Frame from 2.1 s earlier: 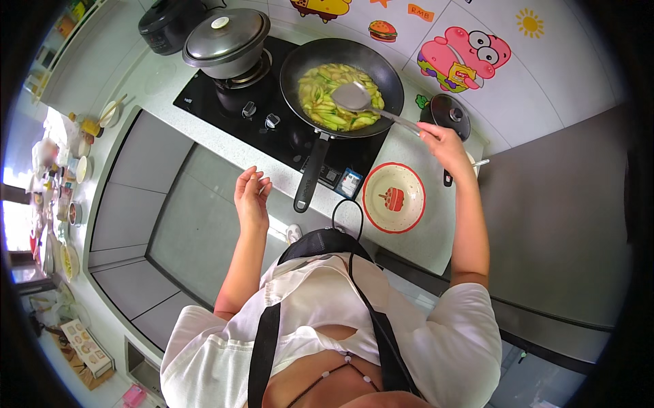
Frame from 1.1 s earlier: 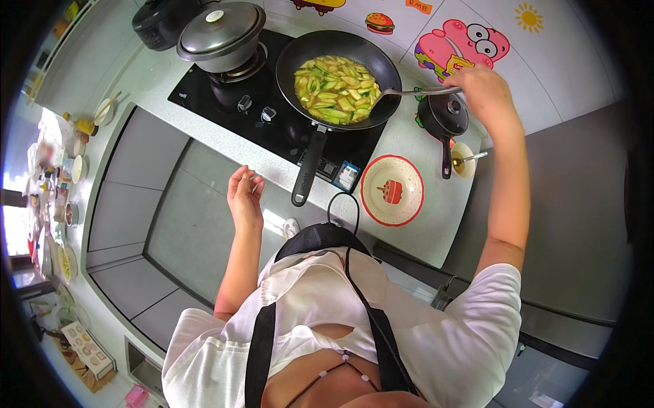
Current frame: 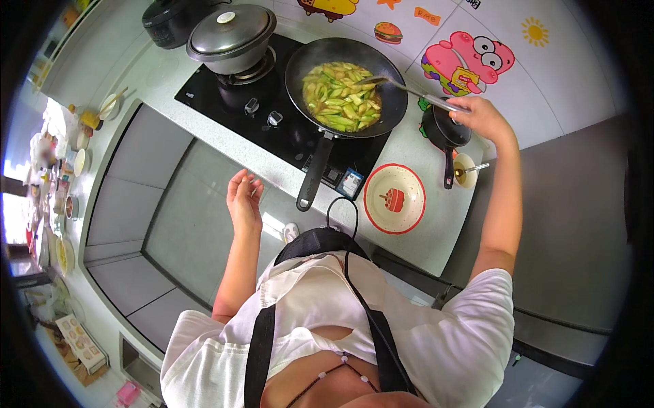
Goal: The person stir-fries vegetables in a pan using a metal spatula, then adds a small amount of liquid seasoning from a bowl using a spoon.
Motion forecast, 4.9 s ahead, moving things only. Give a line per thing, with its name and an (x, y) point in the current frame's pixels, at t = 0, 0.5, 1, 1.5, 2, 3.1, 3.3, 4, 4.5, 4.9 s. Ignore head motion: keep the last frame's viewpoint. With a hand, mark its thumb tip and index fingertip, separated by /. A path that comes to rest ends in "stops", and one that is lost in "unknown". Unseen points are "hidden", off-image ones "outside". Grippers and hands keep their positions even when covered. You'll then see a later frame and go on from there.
metal spatula: (405, 88) (396, 110) (388, 108) (409, 106) (391, 111) (392, 111) (379, 105) (349, 87) (362, 86) (343, 100)
right hand: (453, 116)/(450, 103) (430, 141)/(431, 127) (422, 135)/(414, 137) (429, 147)/(430, 137) (423, 152)/(421, 144) (421, 152)/(417, 144) (405, 136)/(402, 126) (376, 114)/(376, 104) (392, 107)/(389, 102) (379, 124)/(375, 116)

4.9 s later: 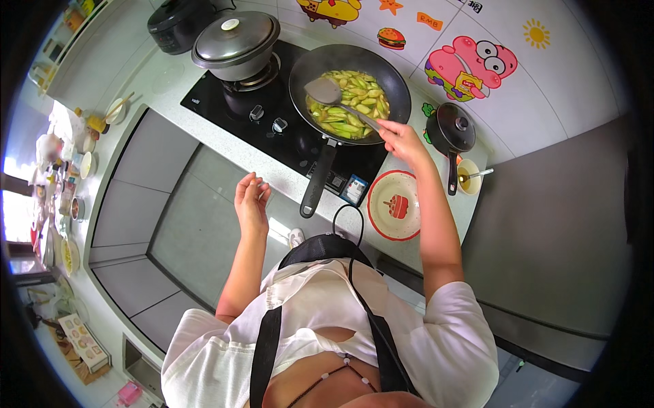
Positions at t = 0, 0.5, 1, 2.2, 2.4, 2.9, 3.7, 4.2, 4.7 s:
metal spatula: (345, 107) (375, 134) (404, 119) (385, 113) (379, 110) (353, 95) (388, 116) (376, 100) (350, 99)
right hand: (381, 130)/(378, 123) (414, 173)/(412, 155) (467, 144)/(456, 128) (442, 112)/(428, 100) (437, 107)/(423, 96) (409, 105)/(403, 99) (423, 144)/(421, 138) (409, 126)/(407, 119) (381, 125)/(381, 116)

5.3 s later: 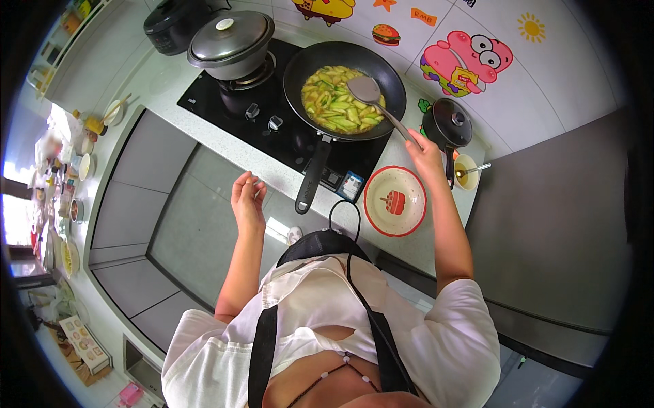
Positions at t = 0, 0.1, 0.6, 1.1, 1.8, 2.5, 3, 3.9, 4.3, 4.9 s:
metal spatula: (383, 111) (384, 115) (375, 123) (348, 118) (355, 115) (359, 114) (367, 115) (375, 113) (365, 114) (386, 130)
left hand: (249, 179)/(250, 173) (249, 179)/(250, 174) (251, 181)/(252, 175) (249, 182)/(250, 177) (249, 183)/(249, 177) (235, 180)/(237, 176) (228, 179)/(230, 174) (241, 181)/(242, 176) (242, 192)/(241, 187) (251, 203)/(250, 197)
right hand: (407, 143)/(409, 131) (409, 147)/(412, 135) (412, 158)/(411, 143) (398, 152)/(387, 135) (392, 133)/(393, 130) (404, 129)/(403, 127) (412, 131)/(411, 129) (410, 128)/(411, 125) (405, 131)/(405, 129) (437, 155)/(434, 152)

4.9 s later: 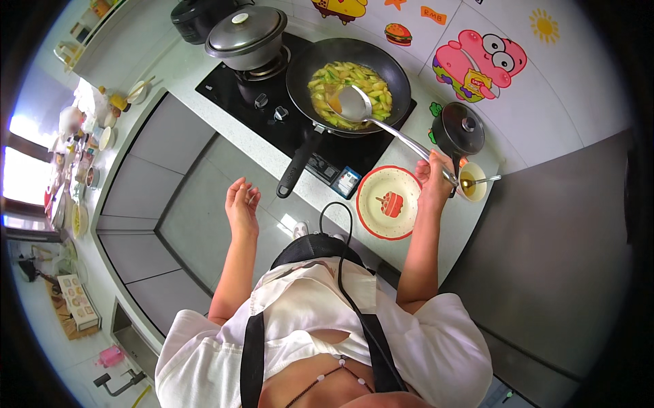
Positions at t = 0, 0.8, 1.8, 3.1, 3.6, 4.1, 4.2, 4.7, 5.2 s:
metal spatula: (382, 125) (423, 156) (475, 172) (448, 217) (445, 215) (442, 212) (441, 211) (418, 146) (366, 110)
left hand: (242, 184)/(243, 179) (237, 194)/(234, 184) (254, 177)/(252, 166) (267, 174)/(264, 162) (268, 177)/(263, 167) (274, 169)/(274, 159) (276, 169)/(274, 160) (235, 182)/(234, 170) (200, 155)/(203, 146)
right hand: (434, 155)/(432, 152) (476, 192)/(472, 188) (568, 232)/(561, 219) (596, 310)/(597, 294) unknown

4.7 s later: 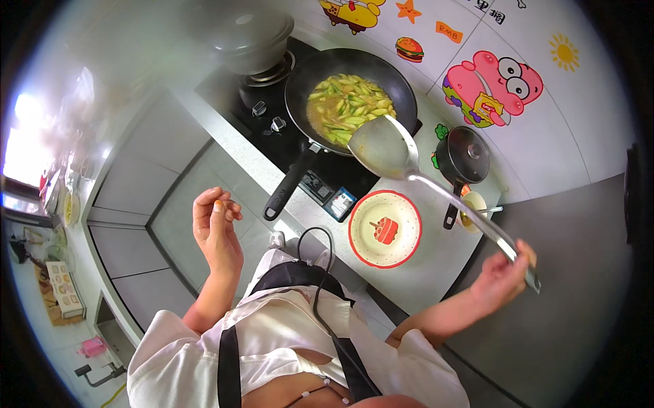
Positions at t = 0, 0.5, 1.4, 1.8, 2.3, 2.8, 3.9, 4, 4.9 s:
metal spatula: (421, 177) (366, 137) (372, 137) (409, 125) (405, 105) (370, 98) (403, 115) (405, 114) (383, 116)
left hand: (219, 202)/(218, 189) (187, 166)/(191, 157) (202, 141)/(207, 135) (203, 149)/(207, 141) (198, 159)/(202, 151) (199, 162)/(202, 155) (206, 157)/(210, 150) (207, 157)/(210, 150) (200, 161)/(204, 155)
right hand: (525, 255)/(518, 241) (398, 196)/(394, 176) (413, 154)/(412, 155) (454, 122)/(452, 127) (443, 109)/(443, 108) (406, 115)/(407, 106) (435, 154)/(435, 154) (431, 145)/(431, 146) (416, 145)/(418, 145)

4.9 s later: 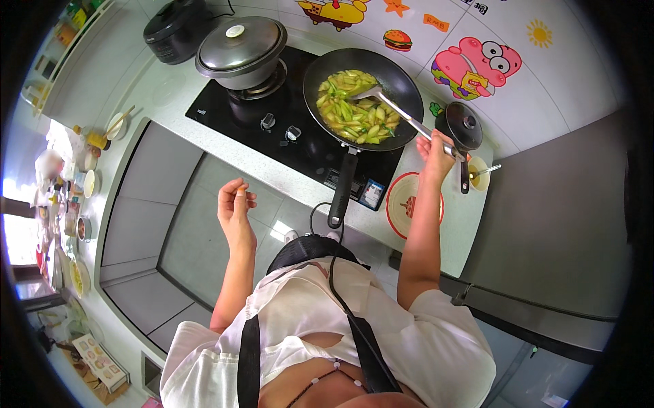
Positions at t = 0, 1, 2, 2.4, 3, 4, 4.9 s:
metal spatula: (399, 110) (385, 85) (423, 128) (423, 114) (408, 123) (385, 143) (420, 111)
left hand: (242, 189)/(242, 182) (250, 188)/(250, 181) (248, 186)/(248, 178) (251, 185)/(251, 178) (244, 186)/(244, 178) (252, 183)/(253, 174) (255, 184)/(257, 177)
right hand: (433, 132)/(433, 131) (414, 102)/(416, 104) (470, 135)/(467, 139) (452, 112)/(451, 118) (431, 123)/(435, 127) (431, 184)/(430, 172) (451, 107)/(458, 102)

